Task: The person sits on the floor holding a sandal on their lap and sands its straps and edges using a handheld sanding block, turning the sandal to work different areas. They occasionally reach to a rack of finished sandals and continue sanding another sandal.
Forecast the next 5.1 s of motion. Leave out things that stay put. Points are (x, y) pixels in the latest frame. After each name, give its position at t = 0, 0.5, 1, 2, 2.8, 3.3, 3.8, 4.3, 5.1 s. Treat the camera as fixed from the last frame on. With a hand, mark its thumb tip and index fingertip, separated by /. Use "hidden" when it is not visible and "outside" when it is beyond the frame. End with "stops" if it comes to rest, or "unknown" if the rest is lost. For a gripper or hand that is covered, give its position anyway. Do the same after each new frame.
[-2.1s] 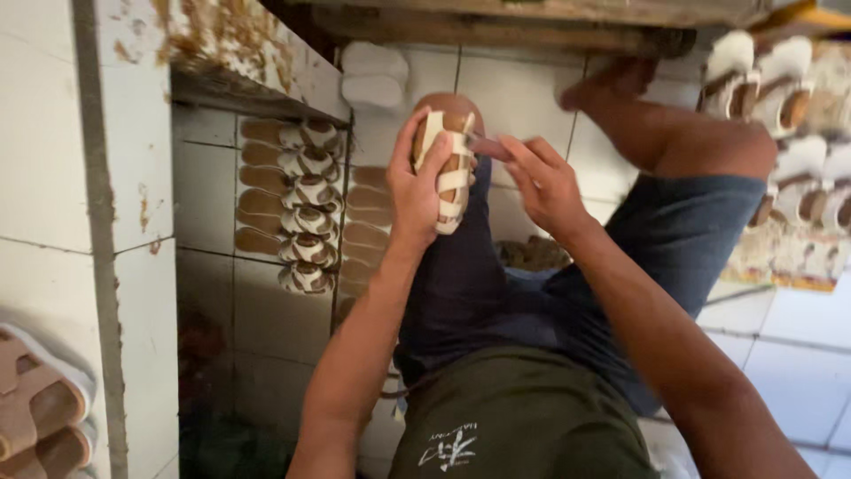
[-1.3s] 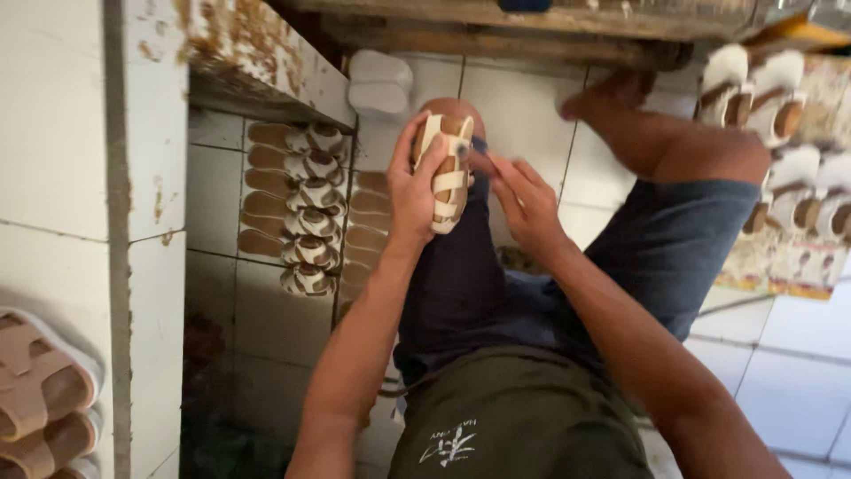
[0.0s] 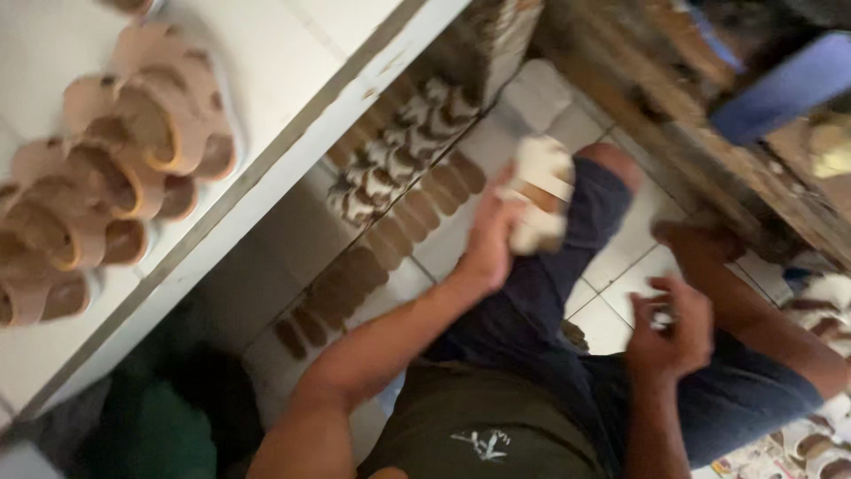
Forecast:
reddish tube-shaped sanding tool: (661, 317) (803, 445) outside (781, 369) (558, 235) (595, 259) (599, 261) (572, 231) (598, 220)
cream strapped sandal with tan insole: (539, 194) (443, 130) (450, 102) (467, 102) stops
cream strapped sandal with tan insole: hidden hidden hidden (776, 272) (563, 213) (571, 216) (571, 217) stops
left hand: (515, 206)/(515, 175) (444, 101)/(425, 102) (480, 70)/(455, 60) (665, 229)/(672, 194) (589, 178)/(594, 184) (597, 177)/(601, 191) (599, 181)/(600, 189) (599, 184)/(600, 196) (598, 189)/(600, 192)
right hand: (638, 293)/(663, 285) (767, 387)/(769, 383) outside (750, 356)/(818, 344) (580, 275)/(592, 248) (595, 276)/(607, 251) (598, 277)/(617, 254) (587, 280)/(605, 257) (607, 258)/(623, 237)

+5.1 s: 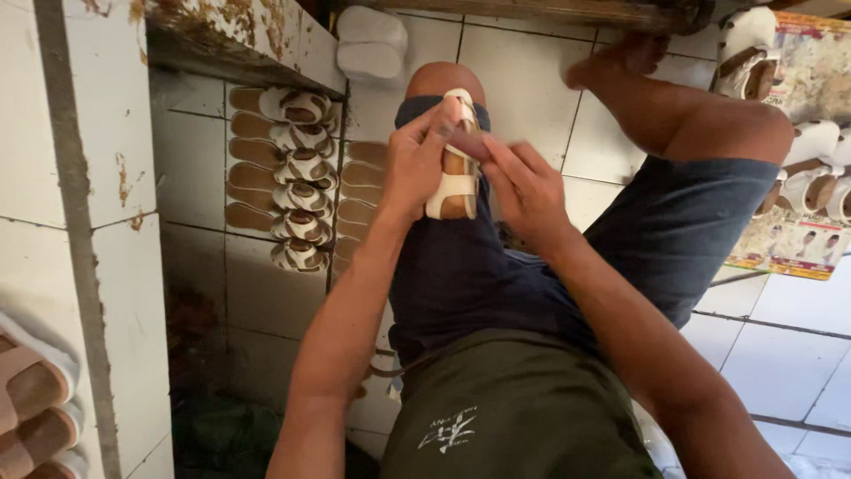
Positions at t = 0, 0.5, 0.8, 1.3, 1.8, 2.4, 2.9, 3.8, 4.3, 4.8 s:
reddish tube-shaped sanding tool: (467, 142) (492, 171) (470, 160) (520, 143) (480, 160) (499, 176) (509, 138) (476, 157) (503, 144) (495, 145)
cream strapped sandal with tan insole: (455, 157) (449, 158) (449, 161) (451, 181) (448, 186) (449, 177) (451, 140) (462, 144) (455, 144) (473, 163)
left hand: (451, 111)/(464, 106) (440, 110)/(457, 112) (437, 108)/(460, 116) (481, 196)/(487, 135) (475, 193)/(482, 151) (478, 187)/(484, 140) (475, 175)/(481, 113) (478, 180)/(485, 120) (480, 172)/(484, 108) (482, 178)/(495, 126)
right hand: (501, 170)/(497, 142) (502, 175)/(499, 145) (489, 180)/(487, 151) (530, 169)/(531, 137) (511, 179)/(509, 149) (520, 186)/(512, 161) (518, 155)/(516, 123) (506, 174)/(503, 147) (519, 160)/(514, 129) (519, 166)/(518, 133)

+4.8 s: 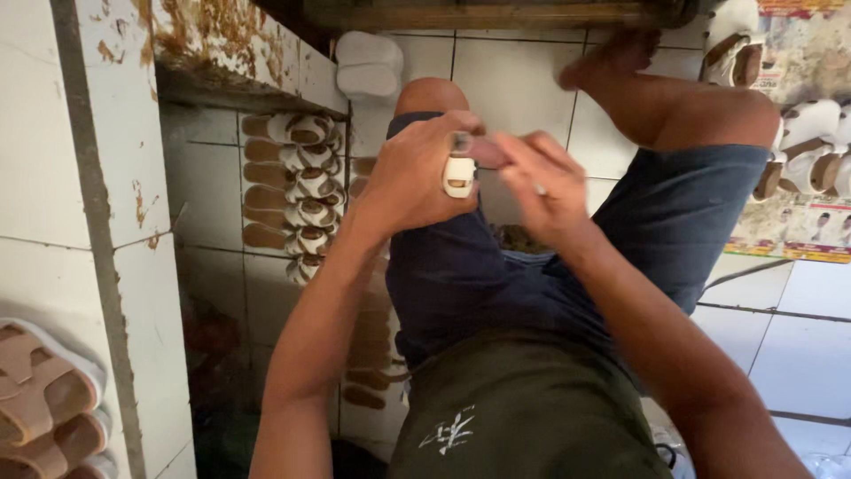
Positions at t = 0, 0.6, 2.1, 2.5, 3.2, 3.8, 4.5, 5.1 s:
reddish tube-shaped sanding tool: (481, 149) (505, 167) (561, 184) (513, 221) (452, 169) (486, 160) (443, 150) (491, 133)
cream strapped sandal with tan insole: (460, 168) (447, 150) (474, 135) (479, 140) (436, 130) (435, 134) (441, 135) (440, 138)
left hand: (472, 182)/(476, 131) (479, 180)/(476, 113) (469, 95)/(485, 88) (468, 103)/(486, 104) (423, 103)/(401, 78) (418, 104)/(400, 80) (427, 104)/(410, 77) (428, 118)/(413, 87)
right hand: (507, 167)/(502, 136) (522, 173)/(517, 170) (570, 189)/(575, 163) (546, 216)/(551, 194) (485, 182)/(476, 155) (502, 170)/(488, 147) (484, 165)/(474, 137) (504, 145)/(489, 115)

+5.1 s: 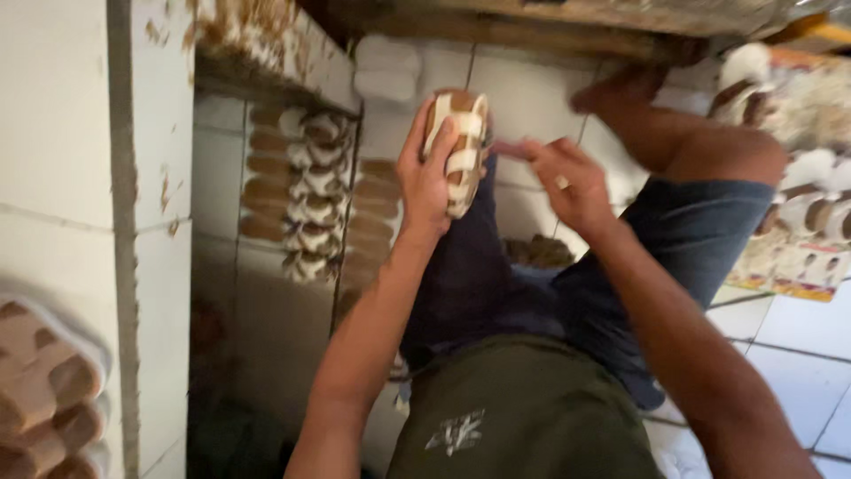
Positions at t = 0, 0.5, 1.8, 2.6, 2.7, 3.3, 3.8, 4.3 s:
reddish tube-shaped sanding tool: (512, 150) (503, 141) (541, 158) (695, 194) (716, 199) outside (732, 94) (674, 151)
cream strapped sandal with tan insole: (459, 150) (460, 154) (494, 210) (311, 171) (309, 171) (316, 160) stops
cream strapped sandal with tan insole: (743, 87) (743, 87) (743, 87) (743, 87) (743, 87) (743, 87) (726, 84) (640, 84)
left hand: (451, 129)/(438, 98) (454, 134)/(439, 97) (503, 189)/(493, 142) (295, 149)/(299, 152) (292, 143)/(295, 147) (303, 133)/(302, 139) (273, 157)/(273, 154) (495, 102)/(508, 70)
right hand: (522, 163)/(514, 133) (522, 160)/(519, 131) (548, 191)/(537, 194) (737, 221)/(754, 209) (775, 250)/(793, 240) (802, 229)/(822, 223) (706, 107)/(733, 92) (647, 168)/(693, 121)

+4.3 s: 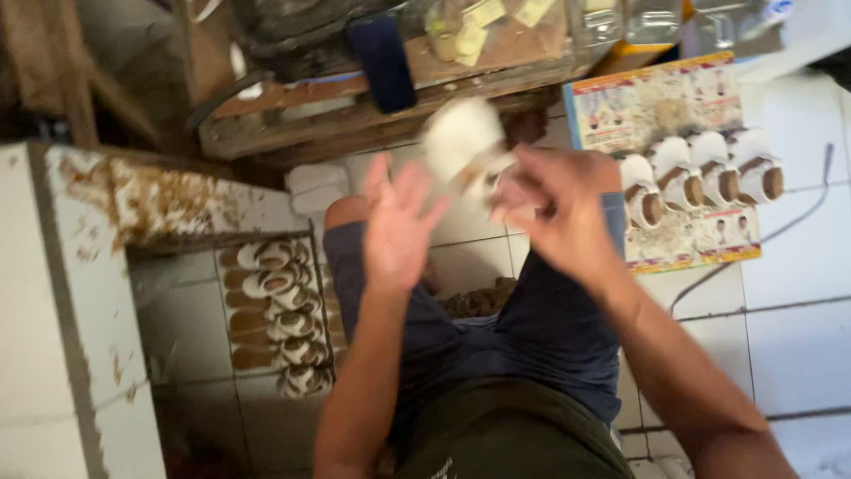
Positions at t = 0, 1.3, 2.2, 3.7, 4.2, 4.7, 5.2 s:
reddish tube-shaped sanding tool: (523, 190) (411, 252) (381, 266) (405, 243) (375, 236) (386, 247) (397, 234)
cream strapped sandal with tan insole: (472, 153) (376, 256) (380, 251) (382, 254) (382, 254) (384, 257) (381, 267)
left hand: (379, 198)/(387, 169) (366, 230)/(374, 216) (370, 226)/(373, 209) (366, 230)/(376, 214) (364, 229)/(382, 223) (365, 227)/(382, 223) (410, 269)/(397, 224)
right hand: (509, 210)/(526, 164) (429, 264)/(402, 255) (423, 276)/(406, 258) (421, 251)/(406, 231) (412, 251)/(399, 232) (408, 260)/(396, 242) (427, 251)/(414, 229)

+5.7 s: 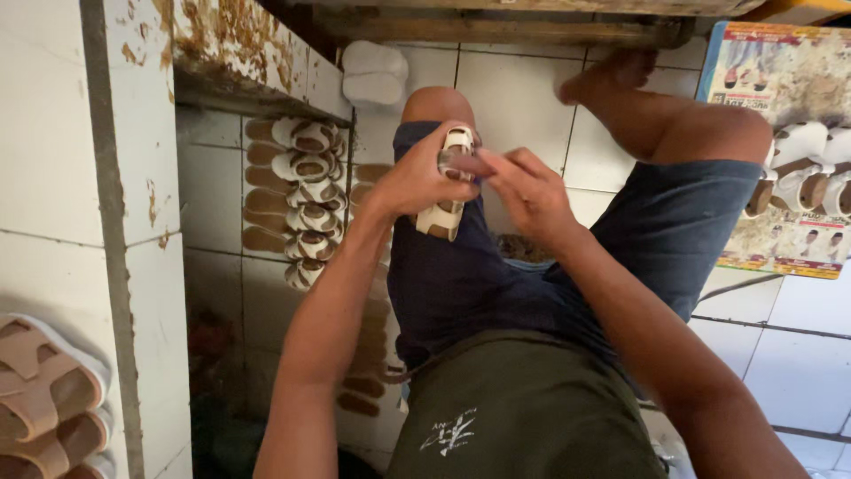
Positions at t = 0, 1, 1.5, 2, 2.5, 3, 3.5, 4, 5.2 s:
reddish tube-shaped sanding tool: (467, 164) (499, 149) (481, 156) (486, 162) (497, 159) (474, 159) (496, 175) (496, 144) (571, 107)
cream strapped sandal with tan insole: (448, 184) (444, 158) (453, 147) (451, 152) (449, 158) (458, 167) (453, 160) (465, 165) (475, 94)
left hand: (473, 191)/(475, 146) (465, 183)/(459, 117) (469, 183)/(469, 118) (469, 188)/(472, 121) (472, 185)/(466, 114) (474, 192)/(475, 135) (473, 187)/(474, 123) (477, 186)/(478, 120) (459, 52)/(486, 45)
right hand: (504, 179)/(498, 152) (511, 166)/(505, 139) (507, 170)/(504, 143) (503, 176)/(497, 149) (508, 174)/(505, 145) (508, 173)/(502, 146) (516, 179)/(509, 153) (514, 171)/(511, 143) (577, 137)/(593, 93)

